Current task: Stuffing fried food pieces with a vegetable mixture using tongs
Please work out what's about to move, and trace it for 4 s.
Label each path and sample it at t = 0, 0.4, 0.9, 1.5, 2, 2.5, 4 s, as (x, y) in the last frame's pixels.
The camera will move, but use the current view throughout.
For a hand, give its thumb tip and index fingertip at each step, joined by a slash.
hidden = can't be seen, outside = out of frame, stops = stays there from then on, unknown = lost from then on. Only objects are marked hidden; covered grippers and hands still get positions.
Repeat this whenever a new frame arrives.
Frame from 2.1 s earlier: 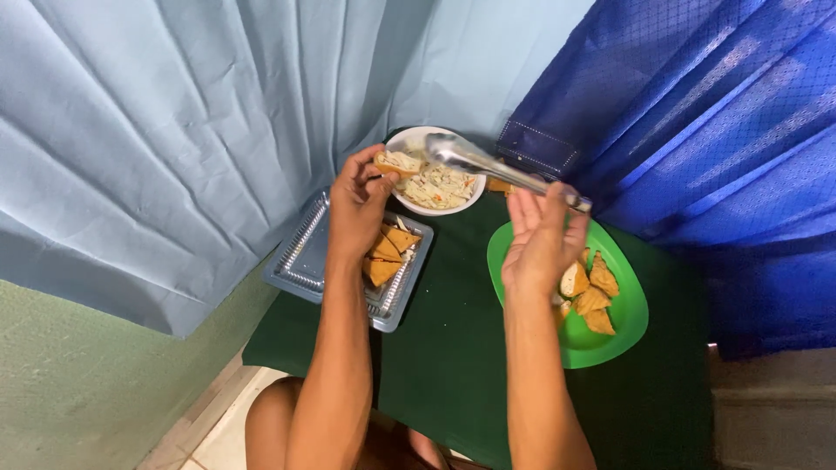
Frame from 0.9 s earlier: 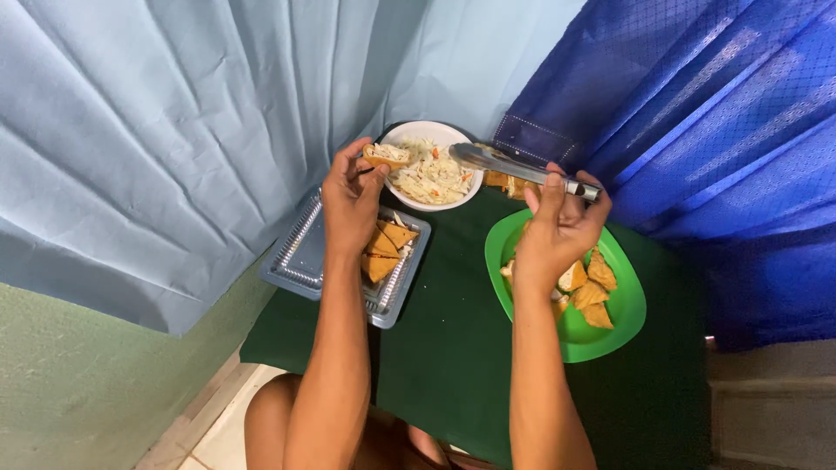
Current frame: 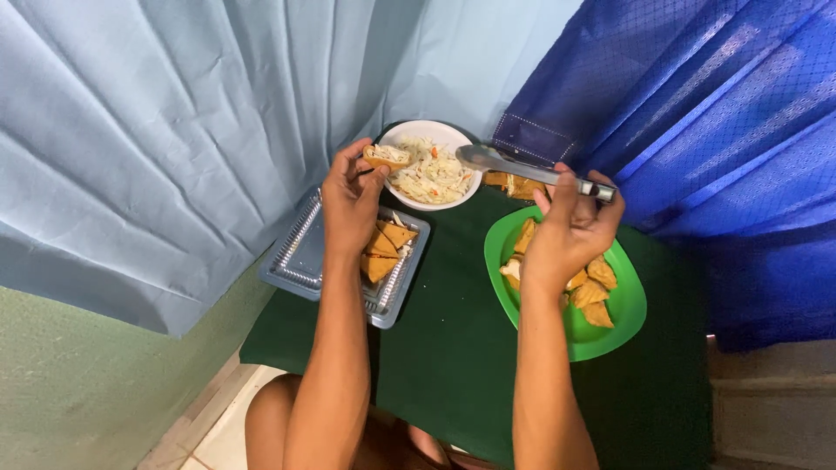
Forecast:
metal tongs: (533, 171) (502, 168) (478, 166) (487, 176) (493, 170) (530, 169) (489, 134)
left hand: (386, 169)/(368, 140) (394, 175)/(378, 141) (394, 175)/(380, 140) (399, 178)/(388, 145) (399, 174)/(382, 141) (395, 168)/(378, 139) (386, 162)/(366, 137)
right hand: (569, 176)/(595, 176) (539, 177)/(569, 175) (523, 178)/(552, 171) (538, 175)/(554, 174) (548, 174)/(567, 170) (556, 171)/(590, 167) (510, 120)/(533, 110)

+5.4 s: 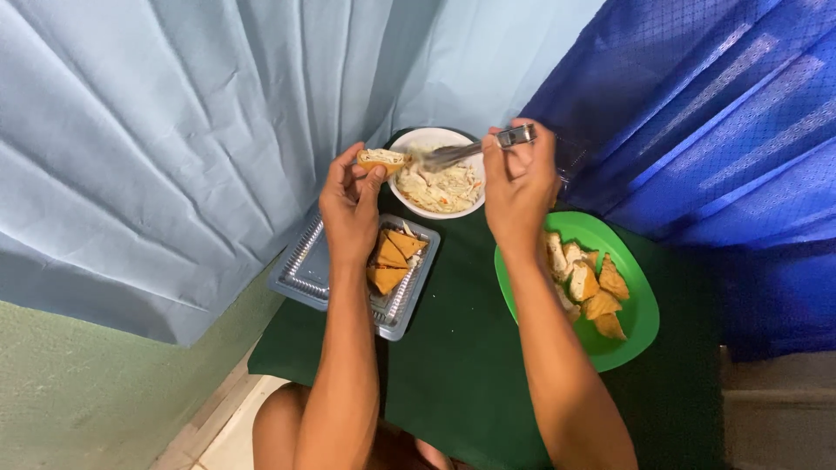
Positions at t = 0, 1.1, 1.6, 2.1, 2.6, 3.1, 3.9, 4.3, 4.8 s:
metal tongs: (478, 146) (488, 146) (493, 140) (481, 145) (481, 143) (505, 138) (522, 139) (499, 158) (503, 161)
slit fried tofu triangle: (381, 161) (381, 161) (381, 161) (381, 161) (381, 161) (383, 163) (386, 163) (394, 168) (396, 168)
left hand: (381, 170)/(360, 146) (381, 169)/(361, 145) (381, 170)/(361, 147) (381, 168)/(361, 145) (381, 168)/(361, 146) (382, 170)/(362, 146) (389, 175)/(366, 148) (401, 182)/(379, 160) (403, 181)/(381, 156)
right hand: (485, 138)/(511, 121) (498, 136)/(524, 117) (500, 127)/(527, 112) (487, 133)/(512, 113) (489, 132)/(515, 112) (520, 128)/(551, 113) (546, 127)/(582, 114) (556, 151)/(577, 154) (558, 157)/(580, 159)

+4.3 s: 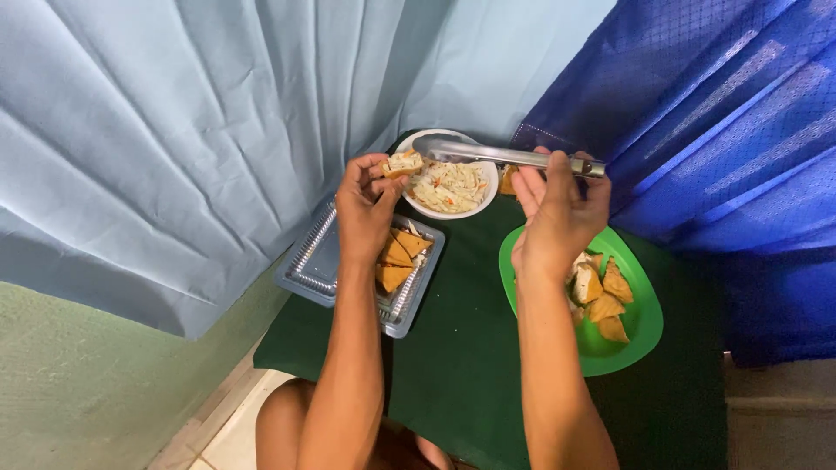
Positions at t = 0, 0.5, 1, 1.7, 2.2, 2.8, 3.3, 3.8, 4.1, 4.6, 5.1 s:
metal tongs: (507, 157) (511, 160) (498, 171) (516, 177) (551, 170) (515, 174) (513, 167) (511, 170) (510, 173) (534, 169) (533, 184)
left hand: (409, 179)/(388, 157) (411, 178)/(390, 153) (420, 189)/(405, 157) (420, 186)/(404, 155) (412, 183)/(395, 156) (415, 185)/(395, 161) (414, 187)/(398, 152) stops
right hand: (564, 150)/(584, 155) (566, 156)/(587, 159) (548, 162)/(564, 165) (569, 172)/(581, 177) (603, 166)/(634, 162) (547, 170)/(586, 159) (556, 160)/(592, 147) (556, 164)/(590, 154) (555, 164)/(589, 153) (586, 170)/(626, 162) (551, 176)/(588, 167)

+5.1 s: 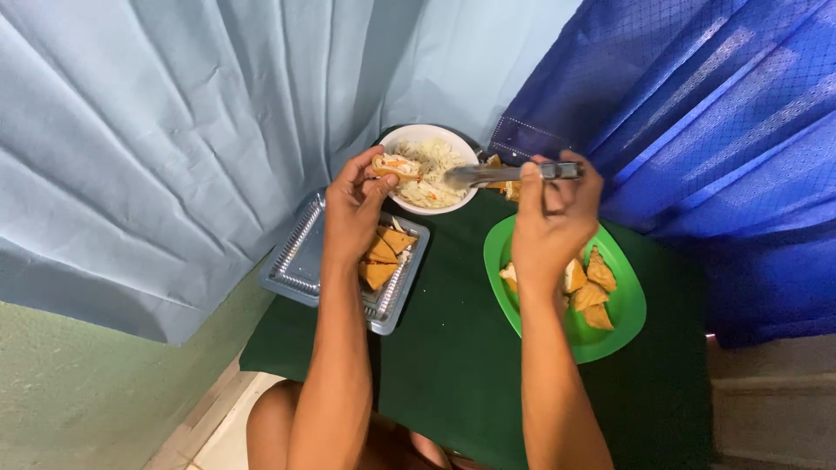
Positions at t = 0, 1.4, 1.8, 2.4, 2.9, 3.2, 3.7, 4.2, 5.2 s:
metal tongs: (511, 174) (479, 137) (468, 151) (476, 135) (448, 154) (477, 150) (475, 149) (475, 147) (462, 168)
slit fried tofu triangle: (396, 167) (381, 161) (383, 162) (380, 157) stops
left hand: (396, 178)/(381, 148) (385, 170)/(366, 143) (387, 171)/(369, 145) (382, 167)/(363, 143) (377, 169)/(359, 143) stops
right hand: (529, 165)/(565, 154) (509, 115)/(534, 106) (493, 136)/(512, 124) (479, 128)/(504, 104) (454, 150)/(480, 120) (468, 150)/(493, 133) (469, 148)/(493, 135) (467, 146)/(490, 136) (461, 168)/(480, 158)

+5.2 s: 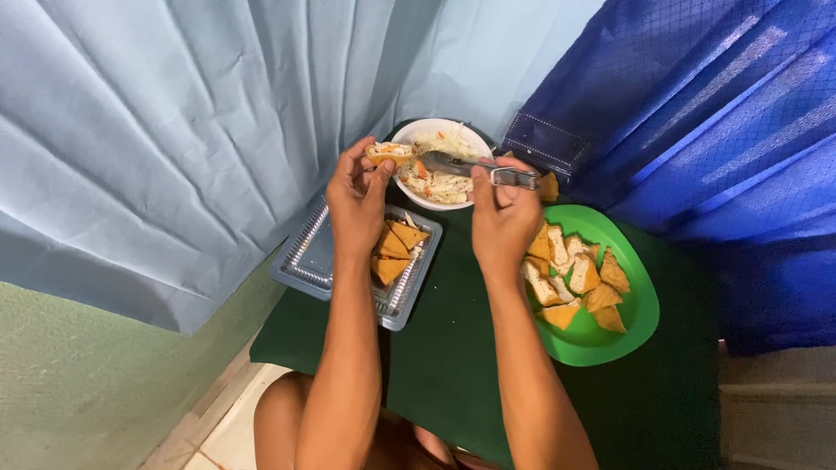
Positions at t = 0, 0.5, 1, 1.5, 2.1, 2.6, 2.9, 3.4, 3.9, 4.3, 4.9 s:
metal tongs: (478, 170) (510, 138) (511, 127) (513, 155) (496, 163) (498, 172) (465, 172) (498, 169) (501, 172) (521, 162) (508, 168)
left hand: (388, 165)/(370, 140) (390, 165)/(370, 139) (389, 162)/(371, 137) (397, 170)/(380, 144) (405, 173)/(385, 148) (390, 165)/(371, 143) (392, 165)/(372, 142) (389, 166)/(373, 143) (389, 166)/(373, 141) (404, 171)/(387, 144) (408, 173)/(392, 144)
right hand: (477, 169)/(496, 160) (513, 137)/(538, 132) (514, 125)/(536, 120) (539, 152)/(555, 153) (520, 164)/(538, 163) (504, 171)/(527, 166) (458, 171)/(481, 162) (497, 167)/(524, 160) (503, 168)/(524, 164) (557, 158)/(563, 165) (539, 163)/(551, 165)

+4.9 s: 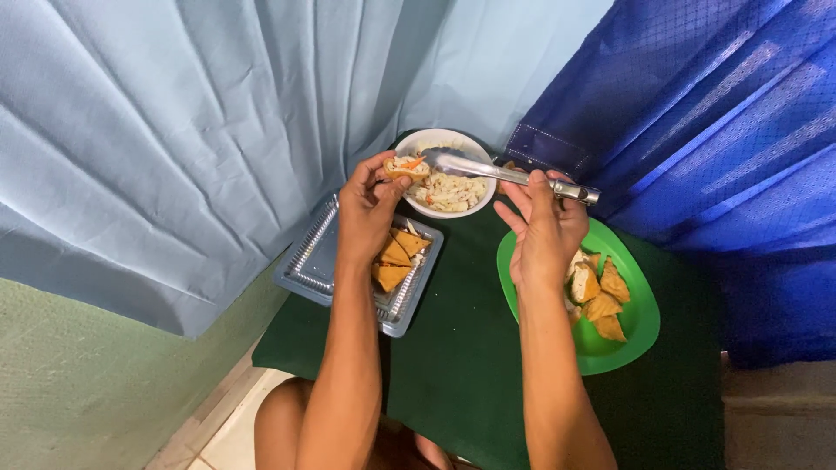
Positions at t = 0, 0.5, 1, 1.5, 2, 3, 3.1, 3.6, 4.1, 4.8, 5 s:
metal tongs: (509, 176) (515, 175) (511, 175) (501, 181) (503, 179) (468, 168) (484, 168) (470, 167) (469, 167) (507, 162) (508, 166)
slit fried tofu triangle: (406, 168) (406, 169) (407, 170) (409, 177) (409, 177) (380, 157) (380, 157) (383, 157) (385, 157) (397, 168) (404, 172)
left hand: (412, 181)/(395, 153) (411, 179)/(395, 152) (413, 181)/(397, 152) (414, 187)/(402, 156) (411, 186)/(400, 156) (384, 165)/(366, 144) (384, 165)/(366, 144) (387, 164)/(366, 143) (388, 165)/(369, 144) (398, 174)/(387, 142) (402, 179)/(395, 145)
right hand: (540, 172)/(552, 174) (547, 169)/(559, 172) (543, 173)/(557, 173) (529, 177)/(542, 177) (534, 178)/(551, 177) (467, 164)/(490, 159) (480, 166)/(506, 162) (469, 165)/(494, 163) (466, 163)/(491, 159) (526, 162)/(554, 156) (525, 166)/(553, 158)

